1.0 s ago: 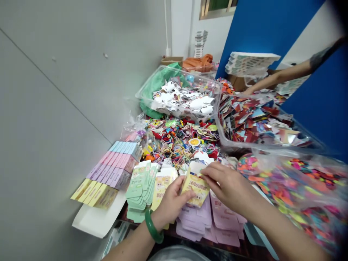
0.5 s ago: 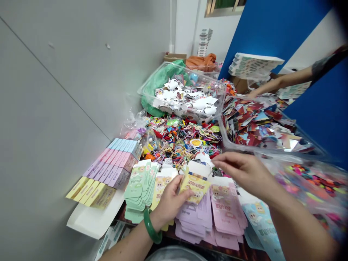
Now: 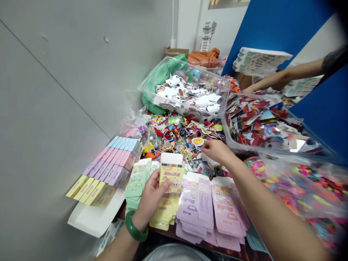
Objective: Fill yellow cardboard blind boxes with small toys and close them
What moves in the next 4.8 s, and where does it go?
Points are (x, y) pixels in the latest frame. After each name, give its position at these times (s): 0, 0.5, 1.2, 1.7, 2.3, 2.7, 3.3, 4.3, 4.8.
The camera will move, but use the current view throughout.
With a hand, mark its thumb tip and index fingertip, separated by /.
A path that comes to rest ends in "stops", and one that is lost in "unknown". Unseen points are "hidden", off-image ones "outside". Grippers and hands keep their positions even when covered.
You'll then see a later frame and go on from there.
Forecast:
yellow cardboard blind box: (171, 175) (171, 175) (186, 185) (192, 197) (184, 190) (185, 197) (184, 186) (195, 189) (208, 193)
small white printed toy card: (202, 154) (205, 160) (187, 169) hidden hidden hidden hidden hidden hidden
small looped trinket: hidden hidden hidden hidden hidden (184, 138) (208, 133) hidden hidden
left hand: (173, 179)/(169, 170) (171, 178)/(169, 170) (187, 189)/(186, 179) (191, 206)/(190, 194) (184, 197)/(181, 185) (180, 201)/(180, 191) (183, 191)/(182, 181) (191, 200)/(189, 190) (203, 200)/(203, 189)
right hand: (205, 150)/(203, 153) (207, 173)/(208, 171) (193, 163)/(191, 166) (186, 141)/(187, 143) (185, 143)/(184, 141) (184, 139)/(184, 139) (209, 134)/(213, 135) (207, 187)/(209, 190) (222, 193)/(215, 187)

